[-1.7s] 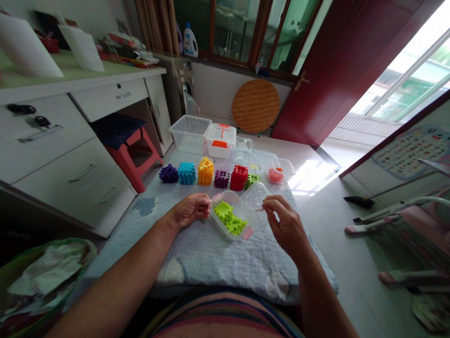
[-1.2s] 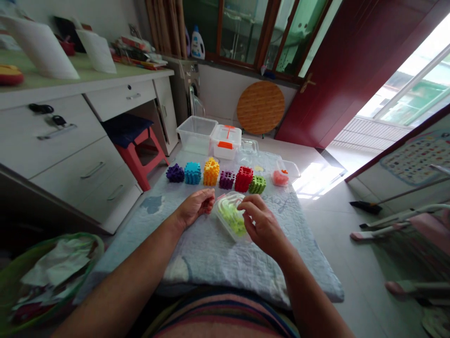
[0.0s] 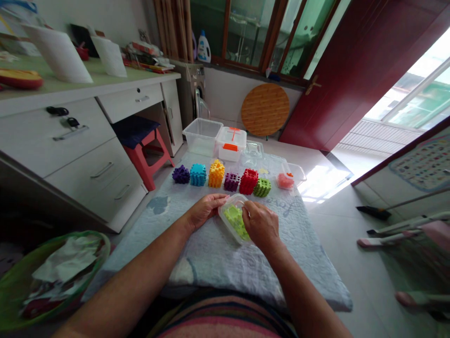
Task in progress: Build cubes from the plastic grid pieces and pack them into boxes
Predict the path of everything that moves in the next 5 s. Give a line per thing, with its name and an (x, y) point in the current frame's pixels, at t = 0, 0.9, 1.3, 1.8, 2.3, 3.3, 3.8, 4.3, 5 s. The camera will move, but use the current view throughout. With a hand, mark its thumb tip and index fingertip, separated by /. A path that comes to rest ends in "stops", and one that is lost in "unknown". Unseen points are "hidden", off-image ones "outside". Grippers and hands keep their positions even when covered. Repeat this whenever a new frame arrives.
small clear box of lime-green pieces: (237, 223) (246, 220) (246, 219) (246, 219) (247, 221) (306, 201) (302, 199) (300, 198) (298, 193)
small clear lid with pink handle: (237, 213) (243, 211) (244, 211) (243, 211) (242, 213) (301, 195) (298, 194) (296, 191) hidden
left hand: (229, 200)/(232, 199) (232, 209)/(233, 196) (229, 212)/(232, 192) (230, 207)/(231, 191) (222, 195)/(221, 189) (222, 198)/(221, 193) (222, 198)/(222, 194) stops
right hand: (245, 207)/(244, 211) (262, 219)/(268, 204) (262, 221)/(271, 200) (260, 216)/(266, 198) (250, 208)/(246, 212) (312, 190)/(307, 188) (308, 186)/(303, 184) (307, 184)/(301, 183) (278, 168)/(274, 168)

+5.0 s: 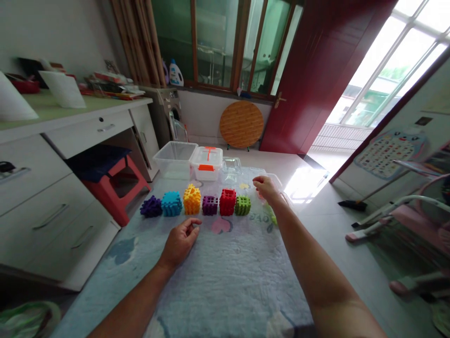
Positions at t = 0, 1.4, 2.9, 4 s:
clear plastic tray container: (231, 171) (249, 166) (208, 249) (205, 245)
clear plastic tray lid: (231, 164) (250, 159) (241, 214) (268, 258)
left hand: (201, 227)/(201, 224) (201, 227)/(202, 225) (197, 226)/(201, 222) (190, 223)/(192, 216)
right hand: (255, 183)/(252, 183) (271, 178)/(274, 175) (265, 219)/(264, 217) (274, 262)/(270, 252)

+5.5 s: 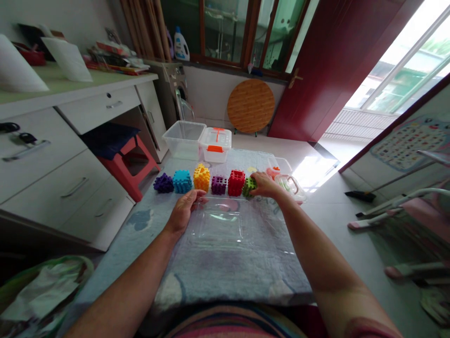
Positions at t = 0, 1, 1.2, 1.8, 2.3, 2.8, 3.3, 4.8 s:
stack of green grid pieces: (250, 184) (206, 222) (208, 221) stops
stack of green grid pieces: (248, 192) (248, 192) (248, 192) (250, 188) (248, 189) (248, 188) (255, 187) (229, 225)
left hand: (196, 191)/(204, 194) (205, 196)/(210, 197) (205, 196)/(210, 197) stops
right hand: (251, 193)/(250, 181) (208, 233)/(208, 216) (211, 233)/(209, 215) (252, 196)/(251, 181) (249, 198)/(246, 185) (250, 198)/(247, 186) (257, 199)/(253, 186) (237, 228)/(228, 217)

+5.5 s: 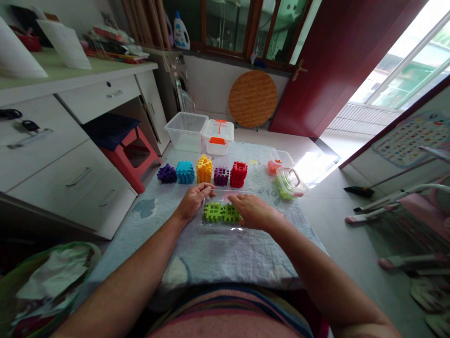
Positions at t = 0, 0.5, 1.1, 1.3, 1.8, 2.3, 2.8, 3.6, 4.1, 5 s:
clear plastic tray container: (223, 211) (223, 211) (227, 213) (228, 213) (227, 214) (226, 213) (226, 213) (226, 214) (227, 215) (226, 229)
clear plastic tray lid: (273, 220) (273, 220) (273, 220) (273, 220) (275, 220) (286, 221) (230, 188) (225, 208) (227, 210) (226, 225)
stack of green grid pieces: (232, 213) (237, 214) (237, 214) (237, 214) (237, 214) (237, 214) (237, 214) (237, 214) (237, 214) (237, 232)
right hand: (241, 219)/(230, 204) (248, 213)/(235, 198) (272, 240)/(270, 202) (273, 238)/(269, 204) (279, 230)/(272, 228) (317, 227)/(310, 222) (250, 190)/(242, 191) (231, 194)/(228, 194) (233, 193)/(231, 198) (240, 210)/(244, 210)

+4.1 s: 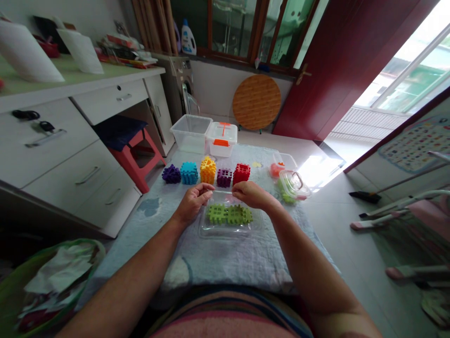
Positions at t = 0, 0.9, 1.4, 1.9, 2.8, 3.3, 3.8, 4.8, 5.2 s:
clear plastic tray container: (229, 216) (229, 230) (233, 232) (285, 185) (255, 149) (254, 153) (252, 157) (257, 157) (258, 148)
clear plastic tray lid: (229, 211) (228, 226) (232, 229) (284, 181) (255, 144) (254, 147) (254, 151) (259, 150) (260, 142)
stack of green grid pieces: (218, 214) (219, 219) (222, 219) (266, 175) hidden hidden hidden hidden hidden
stack of green grid pieces: (240, 215) (239, 234) (239, 238) (274, 195) (252, 161) (251, 163) (251, 164) (256, 166) (255, 166)
right hand: (235, 195)/(234, 200) (243, 212)/(246, 212) (246, 216)/(250, 216) (292, 182)/(299, 188) (261, 151)/(265, 151) unknown

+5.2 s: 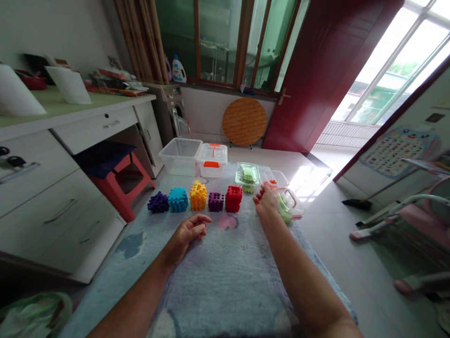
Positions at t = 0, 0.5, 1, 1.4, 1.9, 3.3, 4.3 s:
translucent box with orange latches: (212, 168) (212, 168) (212, 168) (215, 167) (237, 187) (230, 257) (224, 263)
translucent lid with orange handle: (212, 153) (212, 153) (212, 153) (216, 151) (243, 170) (231, 242) (226, 248)
left hand: (205, 227)/(210, 222) (198, 217)/(203, 215) (196, 215)/(200, 213) (197, 216)/(201, 212) (197, 217)/(202, 215) (201, 230)/(194, 221) (192, 234)/(202, 219)
right hand: (260, 183)/(263, 187) (229, 163)/(229, 162) unknown

